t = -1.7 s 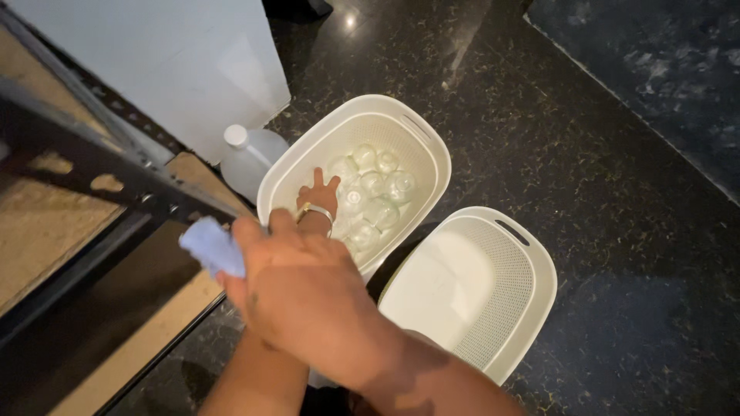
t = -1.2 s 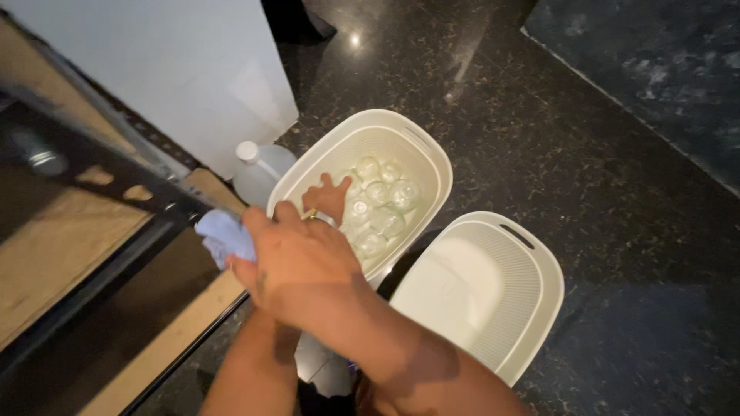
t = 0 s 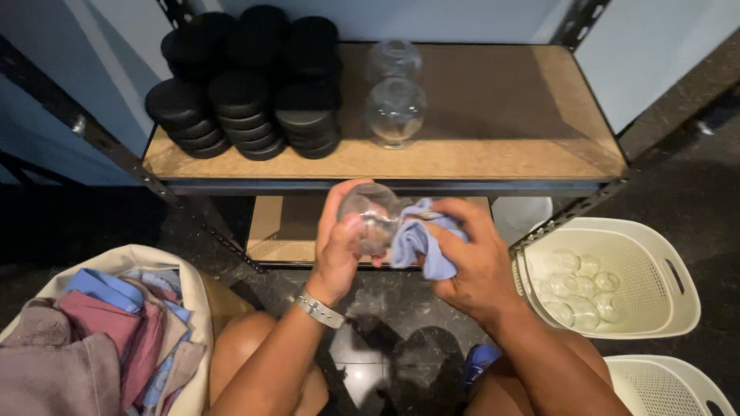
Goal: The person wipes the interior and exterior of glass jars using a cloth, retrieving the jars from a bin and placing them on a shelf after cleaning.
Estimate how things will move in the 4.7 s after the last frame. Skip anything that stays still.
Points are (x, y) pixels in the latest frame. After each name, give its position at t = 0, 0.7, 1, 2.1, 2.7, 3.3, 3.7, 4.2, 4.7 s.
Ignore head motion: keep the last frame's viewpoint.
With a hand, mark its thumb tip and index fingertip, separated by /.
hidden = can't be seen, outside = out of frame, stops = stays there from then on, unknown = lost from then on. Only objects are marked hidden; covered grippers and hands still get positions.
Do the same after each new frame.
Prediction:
light blue cloth: (423, 238) (398, 247) (414, 262) (412, 240) (417, 257) (411, 259) (416, 243) (435, 259) (412, 245)
round clear glass jar: (370, 220) (362, 223) (390, 237) (382, 221) (390, 234) (383, 238) (390, 232) (394, 245) (385, 231)
left hand: (357, 218)/(368, 182) (368, 224)/(366, 199) (407, 254)/(391, 200) (390, 236)/(376, 184) (397, 265)/(387, 204) (396, 259)/(390, 202) (368, 218)/(389, 213) (401, 290)/(409, 229) (401, 258)/(389, 196)
right hand: (419, 248)/(419, 225) (393, 281)/(392, 259) (383, 292)/(378, 272) (394, 270)/(407, 235) (398, 291)/(391, 258) (402, 281)/(395, 278) (404, 272)/(402, 260) (419, 278)/(419, 269) (398, 271)/(392, 251)

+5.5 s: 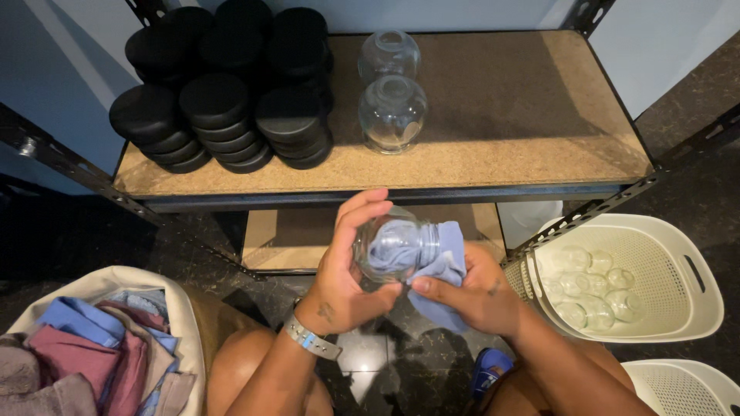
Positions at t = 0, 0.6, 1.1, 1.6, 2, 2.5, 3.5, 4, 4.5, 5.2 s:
light blue cloth: (428, 263) (418, 258) (409, 264) (426, 257) (419, 255) (411, 263) (422, 270) (414, 261) (434, 262) (434, 263)
left hand: (406, 286)/(389, 205) (397, 291)/(390, 204) (365, 226)/(377, 223) (378, 255)/(382, 190) (395, 269)/(392, 204) (360, 218)/(389, 243) (384, 285)/(383, 206) (382, 254)/(385, 206) (386, 283)/(385, 196) (411, 297)/(396, 221)
right hand: (412, 282)/(407, 271) (404, 287)/(402, 264) (409, 282)/(398, 264) (406, 291)/(411, 274) (414, 286)/(406, 268) (405, 283)/(407, 274) (403, 300)/(397, 273) (404, 277)/(392, 262) (418, 282)/(417, 274) (408, 291)/(405, 274)

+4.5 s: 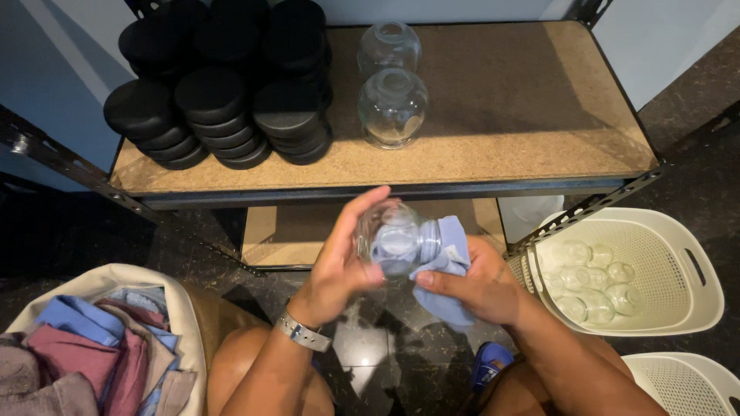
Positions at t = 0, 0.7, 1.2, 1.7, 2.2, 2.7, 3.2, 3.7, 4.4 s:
light blue cloth: (435, 259) (436, 260) (416, 256) (437, 255) (426, 250) (433, 245) (437, 248) (417, 258) (415, 257)
round clear glass jar: (391, 238) (390, 254) (388, 243) (394, 240) (388, 241) (397, 234) (392, 238) (387, 247) (385, 247)
left hand: (386, 281)/(385, 192) (412, 295)/(397, 218) (371, 226)/(392, 218) (409, 290)/(390, 199) (409, 279)/(389, 203) (365, 220)/(383, 216) (405, 285)/(387, 197) (371, 226)/(391, 207) (357, 219)/(389, 226)
right hand: (419, 280)/(418, 272) (409, 289)/(406, 272) (404, 277)/(401, 260) (408, 278)/(415, 263) (416, 281)/(409, 259) (406, 270)/(411, 250) (409, 275)/(415, 258) (402, 278)/(401, 263) (406, 278)/(406, 268)

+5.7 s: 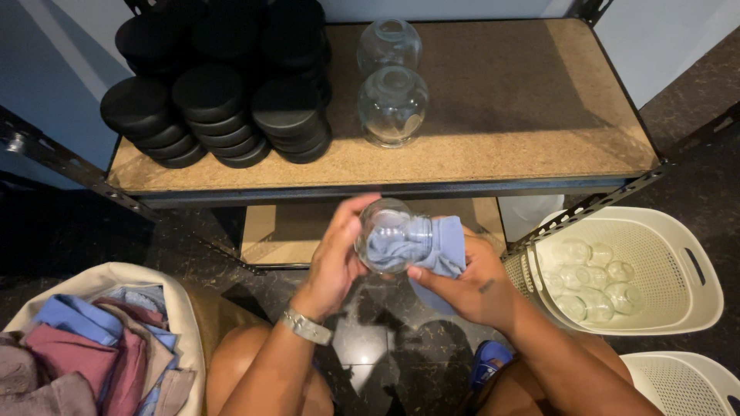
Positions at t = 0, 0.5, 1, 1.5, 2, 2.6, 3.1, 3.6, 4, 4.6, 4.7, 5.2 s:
light blue cloth: (425, 248) (432, 251) (426, 246) (438, 244) (443, 248) (494, 233) (526, 162) (489, 152) (511, 158) (500, 147) stops
round clear glass jar: (391, 237) (387, 242) (392, 236) (388, 240) (398, 235) (391, 238) (511, 97) (477, 73) (465, 73) (455, 58) stops
left hand: (356, 218)/(377, 195) (407, 285)/(392, 201) (370, 226)/(385, 212) (409, 279)/(386, 205) (379, 236)/(385, 196) (434, 287)/(375, 200) (531, 169)/(505, 69) (474, 109)/(467, 69) (495, 144)/(489, 104) (487, 164)/(472, 100) (490, 164)/(471, 92) (485, 159)/(465, 93)
right hand: (403, 269)/(405, 252) (408, 282)/(408, 266) (407, 271)/(406, 253) (402, 275)/(412, 250) (413, 262)/(426, 250) (477, 217)/(487, 233) (488, 150)/(521, 125) (467, 121)/(499, 143) (468, 102)/(484, 74) (469, 104)/(480, 90) (475, 106)/(483, 88) (482, 102)/(491, 97)

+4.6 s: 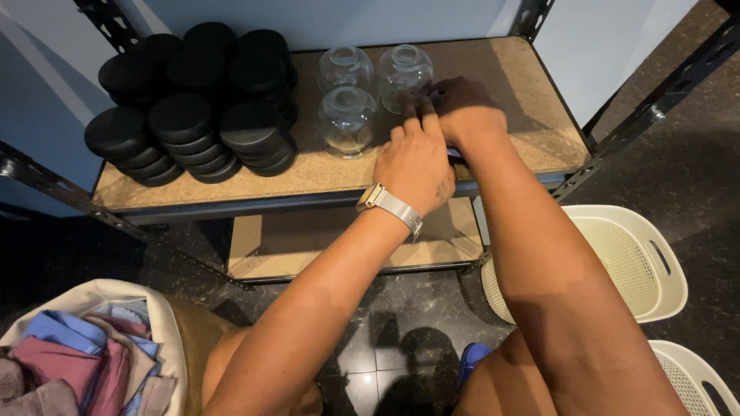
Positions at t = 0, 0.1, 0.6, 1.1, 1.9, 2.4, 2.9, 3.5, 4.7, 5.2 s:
light blue cloth: (453, 153) (453, 154) (451, 156) (435, 101) (631, 246) (589, 288) (555, 277) (552, 276) (451, 205) (397, 241)
round clear glass jar: hidden hidden hidden hidden hidden hidden hidden hidden (387, 241) (334, 236)
left hand: (442, 168)/(423, 113) (444, 169)/(421, 105) (440, 164)/(418, 107) (436, 166)/(422, 122) (604, 294)/(637, 222) (575, 289)/(592, 253) (504, 287)/(515, 274) (514, 275)/(503, 273) (367, 228)/(388, 205) (298, 215)/(332, 200)
right hand: (420, 116)/(433, 104) (426, 117)/(434, 102) (432, 113)/(443, 109) (433, 108)/(441, 115) (624, 231)/(612, 222) (578, 254)/(582, 255) (550, 260)/(557, 259) (553, 262)/(555, 261) (457, 221)/(465, 166) (400, 264)/(404, 222)

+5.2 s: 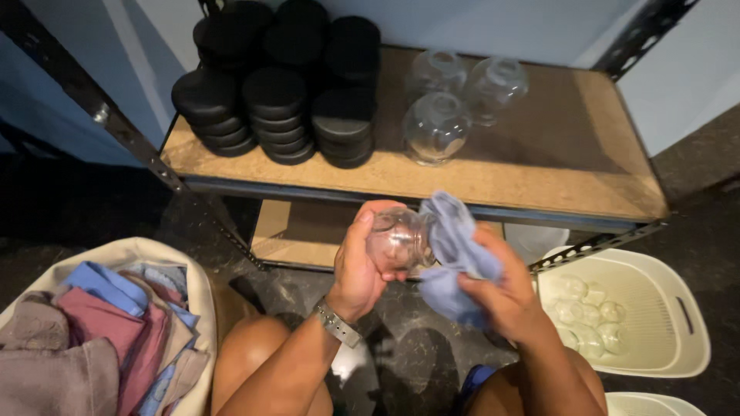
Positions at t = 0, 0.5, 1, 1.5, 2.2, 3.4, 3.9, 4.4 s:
light blue cloth: (457, 257) (454, 256) (461, 265) (440, 270) (413, 271) (429, 278) (446, 278) (437, 266)
round clear glass jar: (399, 240) (389, 236) (397, 241) (399, 247) (391, 245) (406, 255) (416, 253) (412, 249)
left hand: (368, 214)/(400, 204) (356, 214)/(389, 201) (365, 220)/(396, 209) (379, 224)/(401, 221) (376, 221)/(390, 220) (418, 270)/(406, 225) (415, 301)/(411, 209) (431, 278)/(417, 218)
right hand: (456, 280)/(466, 239) (456, 256)/(461, 227) (452, 271)/(450, 254) (435, 276)/(436, 268) (401, 303)/(402, 278) (406, 321)/(409, 278) (431, 287)/(426, 284) (414, 281)/(424, 279)

